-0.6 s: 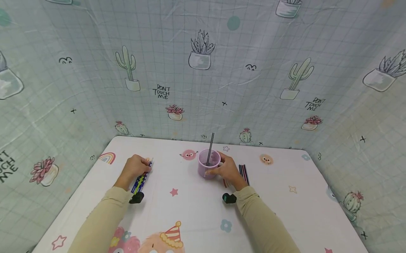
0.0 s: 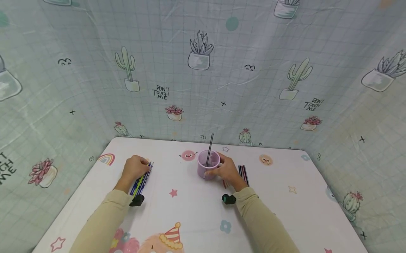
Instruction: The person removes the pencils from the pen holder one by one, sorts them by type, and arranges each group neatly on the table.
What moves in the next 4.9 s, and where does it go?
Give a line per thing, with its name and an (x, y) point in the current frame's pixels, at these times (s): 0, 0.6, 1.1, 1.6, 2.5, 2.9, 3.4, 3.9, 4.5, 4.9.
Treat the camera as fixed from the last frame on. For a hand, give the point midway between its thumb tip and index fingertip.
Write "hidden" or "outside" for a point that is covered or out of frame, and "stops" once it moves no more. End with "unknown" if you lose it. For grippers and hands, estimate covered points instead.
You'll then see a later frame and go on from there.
black striped pencil: (209, 150) (209, 150) (209, 150) (209, 150) (209, 150) (209, 150) (208, 152) (212, 146) (220, 137) (233, 136)
left hand: (147, 166) (176, 158) (193, 158) (204, 160) stops
right hand: (206, 164) (206, 164) (206, 164) (207, 163) (218, 155) (215, 145) (208, 141) (213, 133) (223, 122) (235, 121)

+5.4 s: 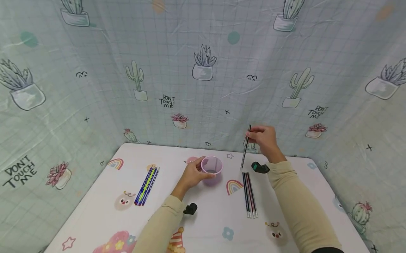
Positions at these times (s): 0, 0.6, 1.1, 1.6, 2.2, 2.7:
black striped pencil: (246, 147) (253, 159) (256, 167) (257, 176) (257, 189) (256, 193)
right hand: (247, 131) (252, 142) (253, 150) (253, 159) (253, 170) (251, 176)

